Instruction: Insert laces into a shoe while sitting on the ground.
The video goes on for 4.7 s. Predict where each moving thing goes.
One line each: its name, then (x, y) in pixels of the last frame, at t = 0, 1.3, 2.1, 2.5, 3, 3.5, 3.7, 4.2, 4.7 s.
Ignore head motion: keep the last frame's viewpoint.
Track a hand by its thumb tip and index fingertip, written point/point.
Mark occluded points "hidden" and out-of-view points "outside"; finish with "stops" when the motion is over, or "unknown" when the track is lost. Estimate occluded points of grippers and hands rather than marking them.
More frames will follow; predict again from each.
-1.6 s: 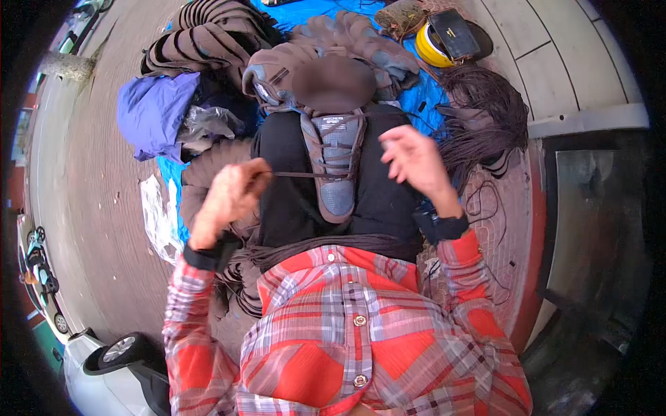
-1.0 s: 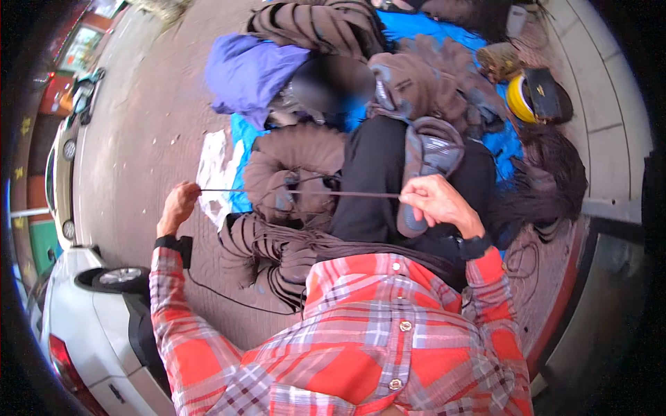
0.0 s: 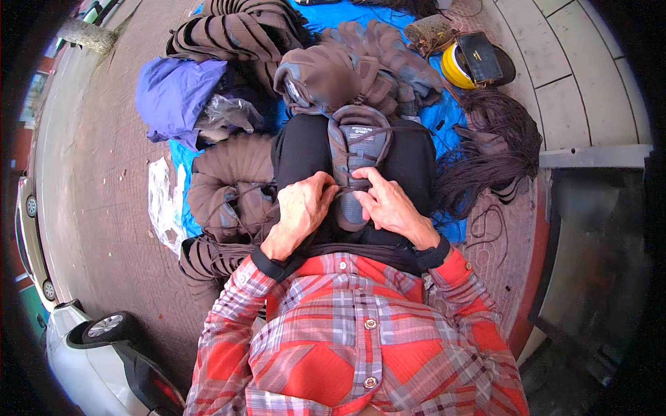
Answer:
dark brown shoelace: (343, 188) (345, 180) (382, 161) (401, 172) (381, 174) (375, 168) (373, 168) (371, 167) (342, 163)
left hand: (334, 185)/(328, 184) (342, 182)/(335, 178) (332, 181)/(336, 181) (332, 192)/(343, 175) (350, 185)/(349, 171) (370, 198)/(365, 169) (362, 190)/(364, 162) (355, 165)/(354, 160) (310, 168)/(315, 169)
right hand: (358, 193)/(358, 176) (353, 176)/(355, 179) (446, 135)/(439, 134) (545, 174)/(542, 172) (419, 161)/(421, 160) (387, 171)/(389, 171) (383, 177)/(384, 170) (384, 176)/(383, 168) (369, 180)/(374, 172)

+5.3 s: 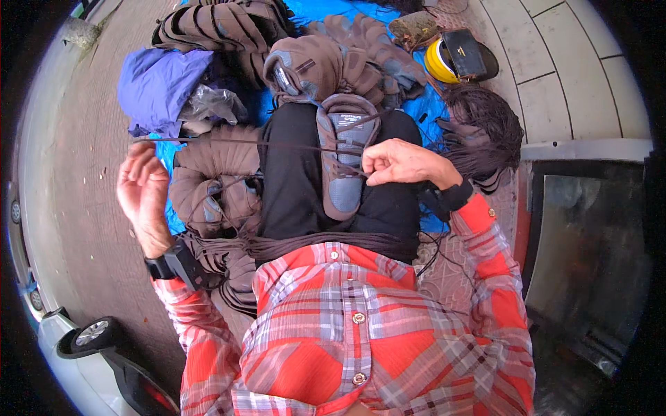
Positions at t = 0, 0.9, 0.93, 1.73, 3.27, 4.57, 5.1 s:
dark brown shoelace: (302, 147) (326, 164) (325, 164) (335, 157) (377, 131) (346, 159) (345, 159)
left hand: (125, 161)/(123, 160) (314, 157)/(317, 154) (316, 157)/(318, 155) (324, 150)/(318, 152) (313, 155)/(324, 139) (337, 142)/(334, 135) (336, 143)/(333, 137)
right hand: (373, 181)/(374, 174) (345, 158)/(342, 142) (347, 158)/(344, 142) (347, 142)/(338, 141) (533, 117)/(527, 112) (369, 153)/(362, 147) (364, 157)/(358, 149)

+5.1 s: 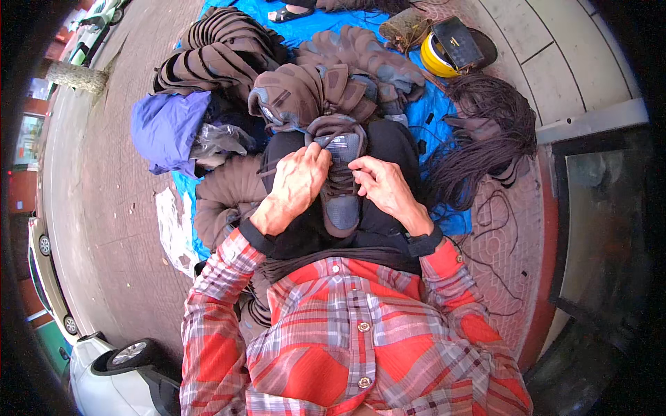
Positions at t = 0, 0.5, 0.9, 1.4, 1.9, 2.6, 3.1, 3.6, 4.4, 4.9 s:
dark brown shoelace: (339, 179) (338, 178) (339, 179) (342, 176) (342, 171) (342, 170) (340, 168) (365, 160) (341, 178) (398, 160)
left hand: (328, 164)/(325, 159) (325, 167)/(324, 161) (324, 159)/(321, 158) (332, 165)/(332, 160) (328, 163)/(333, 138) (333, 161)/(330, 147) (330, 157)/(325, 140) (302, 176)/(313, 159) (330, 168)/(326, 162) (363, 166)/(365, 155)
right hand: (358, 173)/(352, 167) (358, 175)/(351, 168) (359, 175)/(351, 167) (357, 174)/(353, 169) (352, 161)/(352, 150) (354, 169)/(353, 153) (348, 161)/(358, 145) (487, 153)/(493, 151) (350, 159)/(367, 160) (446, 162)/(445, 159)

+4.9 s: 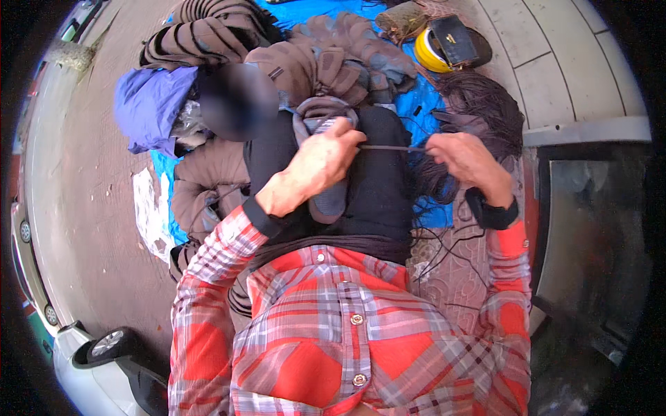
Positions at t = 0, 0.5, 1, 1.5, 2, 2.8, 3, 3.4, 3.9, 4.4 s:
dark brown shoelace: (387, 148) (351, 165) (349, 169) (343, 154) (334, 150) (327, 146) (320, 143) (325, 123) (332, 97) (327, 128)
left hand: (351, 151)/(353, 140) (391, 191)/(393, 186) (339, 163)/(342, 155) (336, 139)/(338, 134) (328, 120)/(330, 115) (299, 132)/(299, 132) (229, 107)/(238, 111) (311, 103)/(303, 106) (295, 47)/(313, 58) (310, 92)/(317, 89)
right hand: (435, 153)/(434, 150) (455, 135)/(449, 129) (362, 145)/(361, 143) (358, 150)/(356, 144) (358, 145)/(360, 141) (350, 162)/(363, 163) (360, 143)/(361, 140) (296, 57)/(302, 71) (320, 41)/(320, 40) (302, 75)/(306, 70)

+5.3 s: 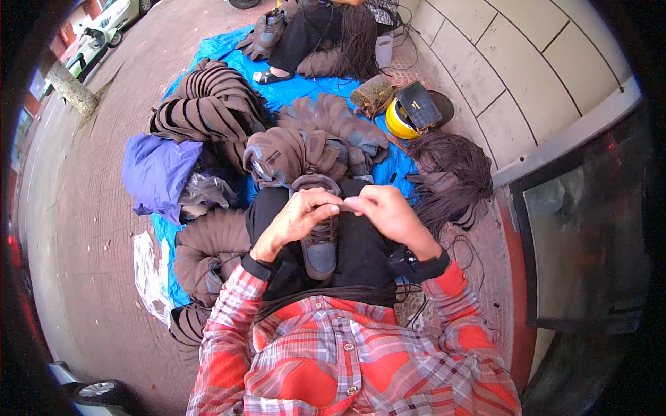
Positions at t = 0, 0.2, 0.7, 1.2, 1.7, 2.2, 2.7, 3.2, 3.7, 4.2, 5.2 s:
brown and grey shoe upper: (318, 231) (318, 231) (318, 231) (318, 231) (318, 231) (318, 231) (318, 226) (292, 211) (253, 210) (268, 173) (258, 183)
dark brown shoelace: (339, 207) (332, 193) (321, 200) (330, 198) (334, 196) (332, 198) (323, 203) hidden hidden hidden hidden
left hand: (339, 208)/(342, 205) (325, 193)/(331, 191) (319, 190)/(321, 193) (333, 201)/(330, 202) (334, 196)/(335, 195) (332, 193)/(335, 197) (277, 198)/(277, 165) (270, 162)/(284, 136) (258, 175)/(268, 161) (264, 147)/(292, 134) (316, 210)/(304, 187)
right hand: (352, 202)/(355, 203) (346, 187)/(335, 186) (331, 205)/(330, 188) (345, 197)/(338, 189) (342, 195)/(346, 185) (337, 194)/(348, 184) (320, 181)/(325, 175) (288, 176)/(289, 166) (290, 194)/(297, 178) (319, 193)/(318, 180) (329, 191)/(328, 180)

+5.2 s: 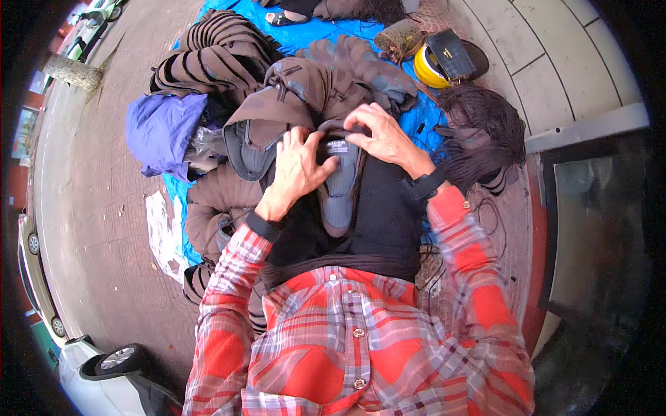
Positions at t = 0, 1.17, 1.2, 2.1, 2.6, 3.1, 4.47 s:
dark brown shoelace: hidden (343, 238) (341, 240) (324, 227) (390, 201) (397, 210) (341, 196)
left hand: (333, 162)/(320, 135) (303, 230)/(312, 225) (271, 229)/(288, 218) (190, 272)/(188, 278) (361, 216)/(361, 197) (357, 250)/(360, 245) (326, 236)/(326, 224)
right hand: (349, 141)/(348, 128) (369, 230)/(370, 237) (384, 234)/(384, 241) (478, 181)/(472, 177) (416, 177)/(413, 185) (435, 150)/(429, 145) (352, 196)/(356, 197)

